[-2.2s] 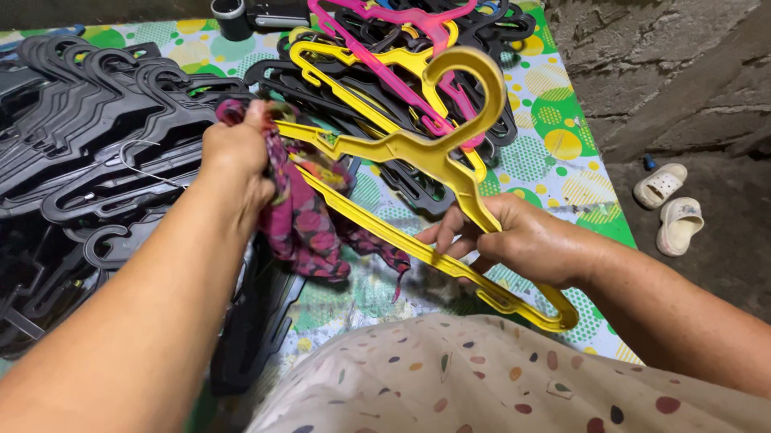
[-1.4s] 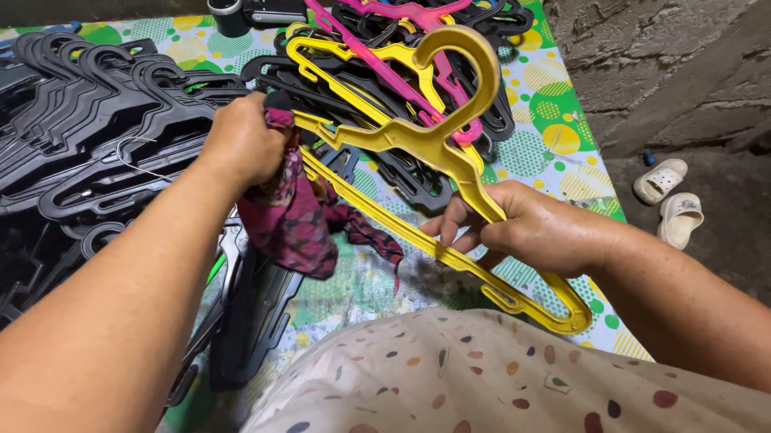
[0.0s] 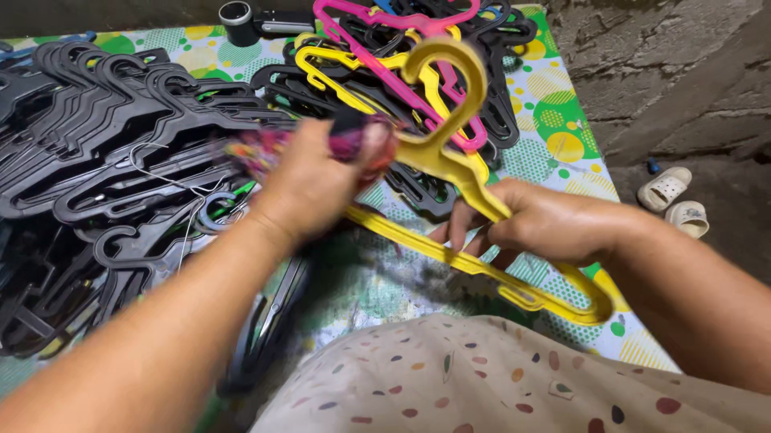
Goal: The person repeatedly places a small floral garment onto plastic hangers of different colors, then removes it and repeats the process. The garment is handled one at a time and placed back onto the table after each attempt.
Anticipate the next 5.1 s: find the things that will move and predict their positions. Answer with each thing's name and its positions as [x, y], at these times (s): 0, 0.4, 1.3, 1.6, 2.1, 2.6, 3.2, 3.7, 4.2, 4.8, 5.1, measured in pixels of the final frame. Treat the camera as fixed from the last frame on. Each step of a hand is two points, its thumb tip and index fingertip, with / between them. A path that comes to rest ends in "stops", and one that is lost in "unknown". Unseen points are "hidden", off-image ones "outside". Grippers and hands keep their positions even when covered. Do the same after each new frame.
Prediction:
yellow plastic hanger: [431, 162] [428, 140] [399, 138] [408, 153] [390, 137] [424, 153] [422, 129] [462, 128] [444, 119] [374, 92] [389, 67]
pink floral cloth: [319, 147] [336, 173] [332, 187] [348, 159] [341, 200] [346, 201] [356, 178] [284, 187] [319, 173] [321, 184] [337, 173]
left hand: [379, 131]/[371, 156] [395, 139]/[402, 99] [347, 134]/[339, 116] [388, 169]/[390, 136] [352, 152]/[347, 130] [346, 159]/[343, 137] [341, 170]/[359, 138] [236, 114]/[250, 127] [289, 113]/[291, 111] [283, 92]/[277, 105] [328, 107]/[322, 107]
right hand: [489, 243]/[463, 248] [472, 245]/[455, 246] [451, 174]/[448, 216] [434, 171]/[440, 213] [438, 179]/[451, 208] [452, 172]/[452, 198] [451, 141]/[452, 178] [500, 137]/[497, 176] [476, 146]/[472, 181] [402, 115]/[405, 156] [416, 94]/[410, 132]

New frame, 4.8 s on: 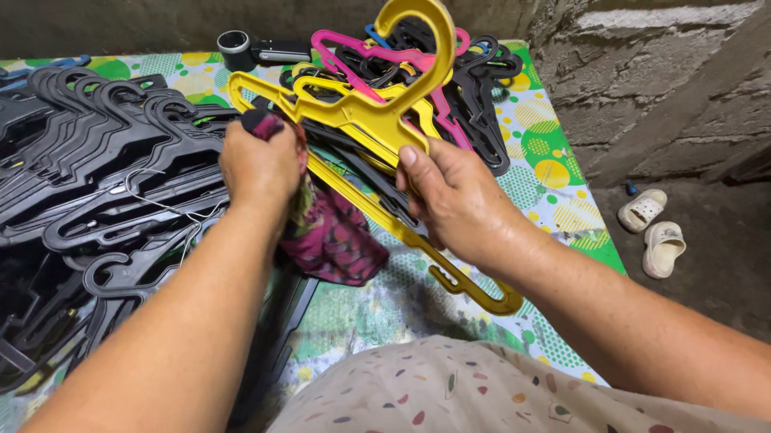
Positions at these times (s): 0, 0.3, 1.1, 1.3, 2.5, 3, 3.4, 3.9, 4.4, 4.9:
yellow plastic hanger: [379, 129] [393, 105] [385, 99] [390, 108] [457, 68] [447, 73] [425, 96] [394, 100] [387, 162] [407, 182]
pink floral cloth: [319, 210] [335, 200] [325, 198] [342, 211] [387, 263] [353, 266] [426, 188] [359, 212] [340, 205] [367, 206]
left hand: [284, 121]/[278, 134] [328, 137]/[322, 136] [314, 139]/[315, 133] [337, 182]/[328, 169] [390, 214]/[393, 200] [358, 215]/[361, 191] [422, 195]/[419, 140] [359, 165]/[367, 145] [360, 160]/[365, 161] [392, 168]/[386, 168]
right hand: [406, 151]/[408, 188] [419, 131]/[413, 166] [405, 125]/[396, 157] [409, 132]/[400, 163] [495, 75]/[470, 93] [498, 63]/[443, 86] [456, 99]/[417, 119] [452, 108]/[459, 62] [400, 173]/[398, 171] [412, 197]/[410, 209]

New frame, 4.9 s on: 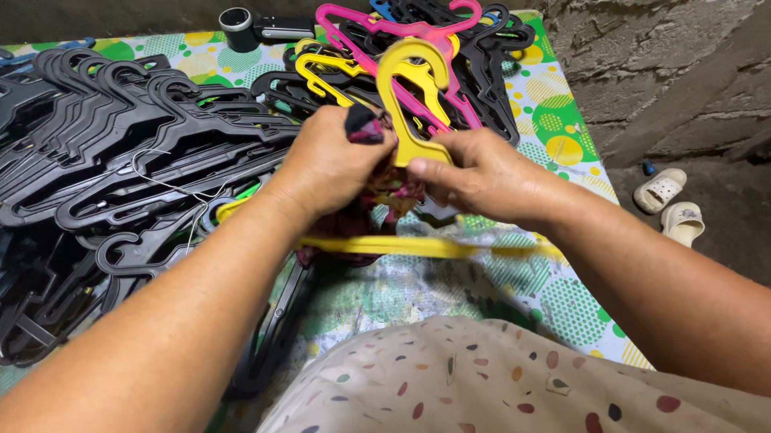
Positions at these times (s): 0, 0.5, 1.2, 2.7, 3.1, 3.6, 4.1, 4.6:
yellow plastic hanger: [412, 156] [416, 175] [425, 173] [404, 193] [408, 202] [415, 205] [380, 162] [382, 147]
pink floral cloth: [371, 180] [340, 203] [327, 191] [388, 151] [381, 175] [388, 211] [336, 154] [367, 142]
left hand: [396, 141]/[390, 142] [338, 166]/[331, 153] [354, 194]/[358, 175] [403, 105]/[409, 120] [393, 126]/[403, 129] [382, 193]/[386, 164] [305, 102]/[317, 84] [360, 89]/[352, 76]
right hand: [417, 171]/[416, 184] [420, 182]/[418, 184] [433, 185]/[437, 186] [408, 209]/[431, 210] [409, 218]/[431, 222] [405, 214]/[418, 223] [444, 227]/[455, 244] [445, 213]/[451, 208]

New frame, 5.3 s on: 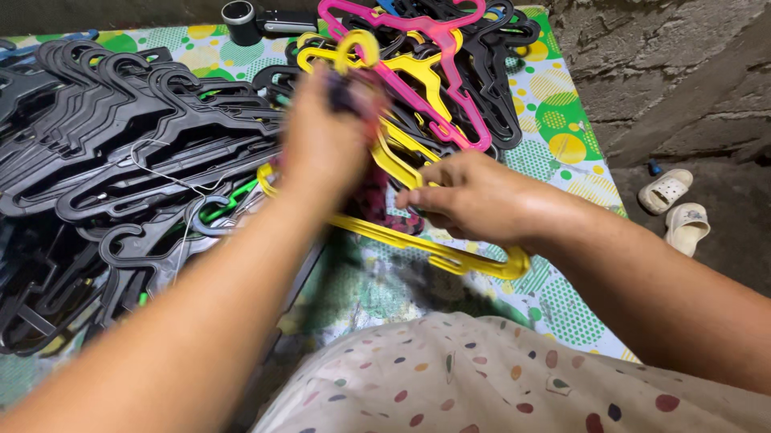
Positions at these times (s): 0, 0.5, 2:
yellow plastic hanger: [383, 156] [373, 138] [373, 126]
pink floral cloth: [361, 144] [284, 141] [329, 99]
left hand: [366, 103]/[339, 66] [253, 91]/[247, 81] [375, 99]/[367, 92]
right hand: [408, 200]/[429, 218] [451, 167]/[422, 209] [407, 175]/[395, 158]

